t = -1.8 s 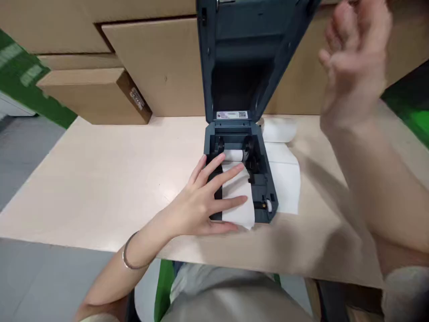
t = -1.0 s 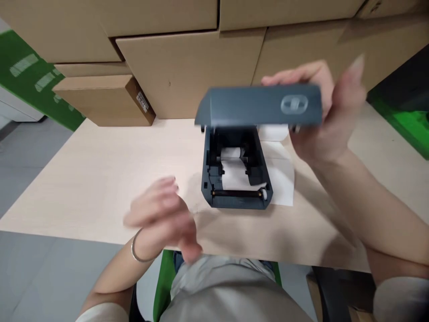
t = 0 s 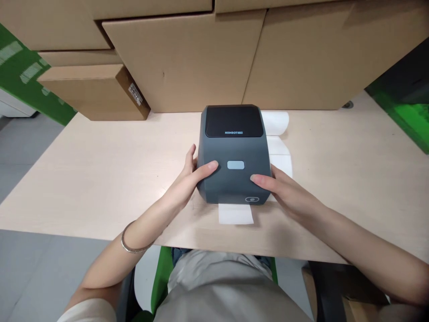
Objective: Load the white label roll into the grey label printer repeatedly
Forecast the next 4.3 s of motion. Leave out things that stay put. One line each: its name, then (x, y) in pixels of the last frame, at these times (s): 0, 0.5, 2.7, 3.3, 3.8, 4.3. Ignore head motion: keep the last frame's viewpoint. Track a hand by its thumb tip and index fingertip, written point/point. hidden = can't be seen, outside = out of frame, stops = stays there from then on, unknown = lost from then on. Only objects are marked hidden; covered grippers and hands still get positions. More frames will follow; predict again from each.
grey label printer: (235, 156) (234, 155) (232, 121) (233, 130) stops
small white paper roll: hidden hidden hidden (304, 140) (297, 147) (297, 147)
left hand: (216, 160)/(201, 141) (216, 160)/(206, 145) (204, 153)/(212, 141) stops
right hand: (245, 174)/(238, 156) (251, 177)/(268, 131) unknown

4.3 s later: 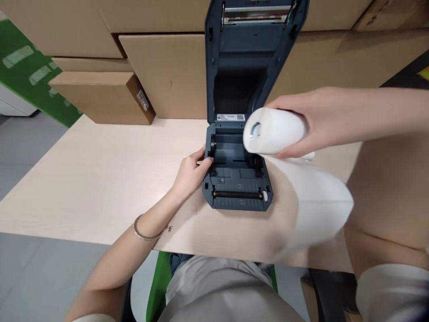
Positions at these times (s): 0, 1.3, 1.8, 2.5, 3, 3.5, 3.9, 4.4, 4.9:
grey label printer: (235, 138) (235, 134) (237, 145) (239, 162) (239, 162) (239, 160) (239, 160) (235, 134) (234, 134)
large white label roll: (275, 132) (233, 149) stops
left hand: (210, 158)/(216, 146) (211, 150)/(217, 144) (188, 139)/(211, 148) (221, 163)/(214, 152) (219, 166)/(215, 153) (205, 147)/(218, 155) (200, 144)/(215, 154) (218, 158)/(214, 154) (213, 157)/(217, 161)
right hand: (273, 151)/(262, 122) (257, 136)/(252, 140) unknown

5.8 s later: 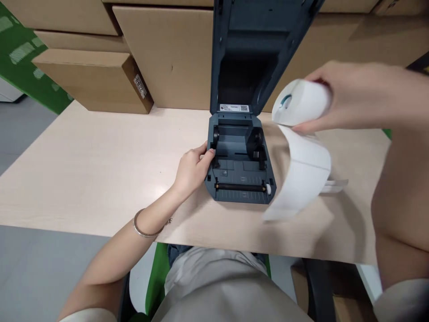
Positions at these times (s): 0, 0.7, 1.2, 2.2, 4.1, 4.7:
grey label printer: (239, 131) (239, 132) (238, 131) (238, 130) (247, 130) (250, 150)
small white paper roll: (309, 148) (309, 148) (320, 119) (230, 146) (235, 147) (235, 147)
left hand: (212, 149)/(218, 155) (211, 150)/(216, 158) (211, 150)/(217, 157) (211, 150)/(218, 156) (246, 206)/(237, 142) (212, 174)/(180, 117)

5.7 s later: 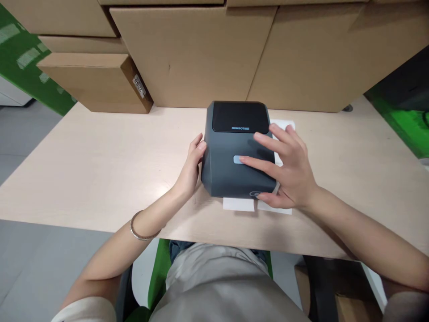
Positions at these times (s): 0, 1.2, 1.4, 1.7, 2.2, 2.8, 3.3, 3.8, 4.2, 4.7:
grey label printer: (239, 149) (237, 126) (236, 125) (235, 126) (234, 119) (236, 129) (236, 127) (233, 149) (235, 150) (236, 118)
large white label roll: (283, 126) (283, 126) (283, 126) (283, 126) (283, 126) (283, 126) (281, 128) (245, 127) (231, 129) (232, 137)
small white paper roll: (232, 143) (232, 143) (232, 143) (232, 143) (229, 140) (305, 145) stops
left hand: (205, 138)/(212, 131) (226, 142)/(220, 133) (224, 143)/(217, 134) (220, 146)/(218, 136) (210, 146)/(218, 137) (208, 146)/(217, 140) (208, 146)/(216, 136) stops
right hand: (258, 197)/(241, 161) outside unknown

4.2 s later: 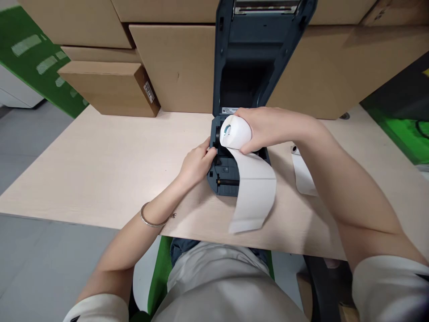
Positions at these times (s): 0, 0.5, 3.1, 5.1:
grey label printer: (238, 152) (239, 123) (242, 126) (250, 139)
large white label roll: (237, 131) (236, 140) stops
left hand: (213, 149)/(220, 140) (213, 149)/(219, 140) (229, 174)/(212, 129) (196, 148)/(188, 124)
right hand: (242, 151)/(235, 129) (234, 152)/(229, 136) (276, 65)/outside (305, 153)/(294, 147)

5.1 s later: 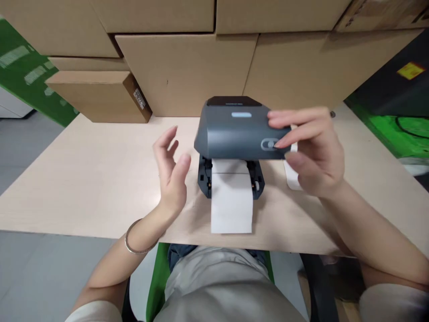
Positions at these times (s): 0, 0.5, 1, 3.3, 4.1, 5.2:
grey label printer: (233, 143) (233, 152) (232, 155) (228, 130) (225, 143) (229, 135)
large white label roll: (227, 145) (227, 145) (227, 145) (227, 145) (249, 114) (270, 141)
small white paper roll: (292, 151) (292, 151) (292, 151) (292, 151) (292, 151) (303, 154)
left hand: (183, 154)/(175, 130) (205, 152)/(189, 135) (220, 160)/(201, 135) (207, 154)/(208, 136) stops
right hand: (284, 155)/(273, 149) (251, 162)/(275, 137) (244, 164)/(238, 150) unknown

